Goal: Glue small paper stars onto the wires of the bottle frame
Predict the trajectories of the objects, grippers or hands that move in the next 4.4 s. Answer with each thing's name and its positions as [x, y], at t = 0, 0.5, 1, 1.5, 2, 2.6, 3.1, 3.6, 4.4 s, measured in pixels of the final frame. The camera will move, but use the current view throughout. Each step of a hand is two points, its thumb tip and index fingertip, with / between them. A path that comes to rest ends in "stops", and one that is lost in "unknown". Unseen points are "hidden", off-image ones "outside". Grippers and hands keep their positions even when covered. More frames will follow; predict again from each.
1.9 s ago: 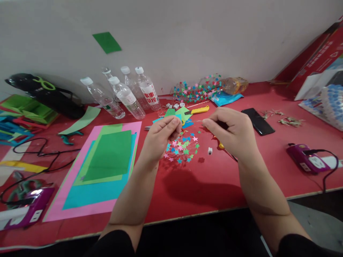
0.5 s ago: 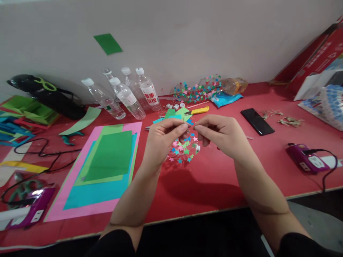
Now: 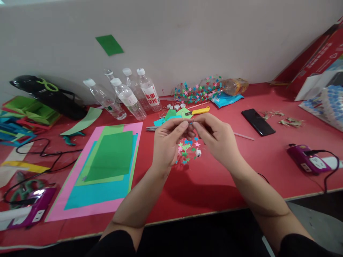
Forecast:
wire string light with small white battery box: [193, 131] [192, 130] [193, 134] [195, 133] [197, 133] [197, 133] [196, 138] [203, 133] [173, 125]
left hand: [189, 122]/[190, 122] [187, 125]/[189, 122] [186, 133]/[194, 129] [192, 136]/[196, 139] [188, 126]/[191, 131] [195, 131]/[197, 129] [199, 135]/[200, 142] [204, 140]/[208, 145] [173, 112]/[177, 117]
right hand: [194, 125]/[192, 128] [195, 130]/[192, 134] [198, 135]/[196, 139] [197, 134]/[196, 137] [200, 131]/[197, 122] [199, 128]/[198, 125] [195, 133]/[194, 126] [204, 120]/[206, 124] [184, 140]/[185, 130]

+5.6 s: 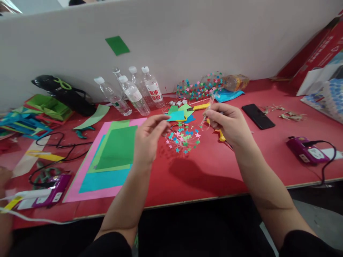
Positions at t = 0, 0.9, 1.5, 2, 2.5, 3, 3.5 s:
clear plastic bottle frame with paper stars: [182, 138] [176, 131] [174, 128] [172, 131] [166, 130] [165, 129] [169, 130]
wire string light with small white battery box: [207, 116] [209, 127] [190, 150] [189, 146] [193, 140] [190, 141] [186, 141]
right hand: [206, 111]/[206, 116] [206, 127]/[207, 130] [188, 148]/[190, 151] [190, 141]/[192, 140] [190, 140]/[188, 137] [187, 142]/[192, 140] [186, 144]/[189, 140]

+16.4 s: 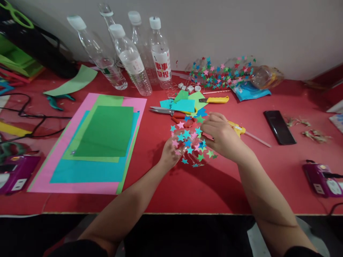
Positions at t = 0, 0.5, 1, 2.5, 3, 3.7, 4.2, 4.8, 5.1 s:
clear plastic bottle frame with paper stars: hidden [192, 141] hidden [189, 139] [188, 140] [187, 140] [188, 137] [190, 140] [178, 128]
right hand: [201, 133]/[202, 139] [197, 136]/[201, 141] [202, 137]/[205, 143] [210, 130]/[207, 135] [207, 132]/[205, 139] [205, 132]/[204, 139] [207, 130]/[205, 134] [220, 126]/[209, 126] [226, 123]/[215, 125]

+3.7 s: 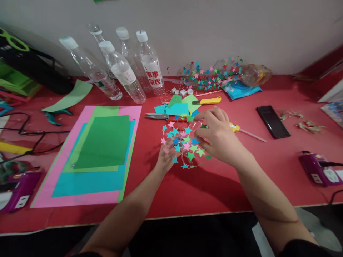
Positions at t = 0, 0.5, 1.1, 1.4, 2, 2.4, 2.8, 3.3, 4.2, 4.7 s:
clear plastic bottle frame with paper stars: [183, 143] [184, 140] [186, 142] [173, 132] [169, 117] [181, 117] [184, 116] [185, 119] [182, 123] [179, 121]
wire string light with small white battery box: hidden hidden hidden hidden [187, 132] [196, 131] [199, 133] [199, 134] [196, 135] [194, 133]
left hand: [176, 144]/[171, 144] [183, 148]/[175, 143] [184, 150]/[173, 146] [184, 143]/[183, 136] [183, 130]/[187, 129] [191, 130]/[196, 130] [193, 131]/[199, 131] [196, 131]/[199, 133] [195, 136]/[192, 134] [192, 133]/[191, 133]
right hand: [198, 133]/[197, 141] [200, 132]/[198, 135] [210, 127]/[200, 128] [215, 124]/[204, 126] [191, 138]/[193, 135] [199, 137]/[199, 134] [202, 138]/[202, 137] [203, 138]/[200, 135] [198, 139]/[196, 136] [199, 139]/[194, 136]

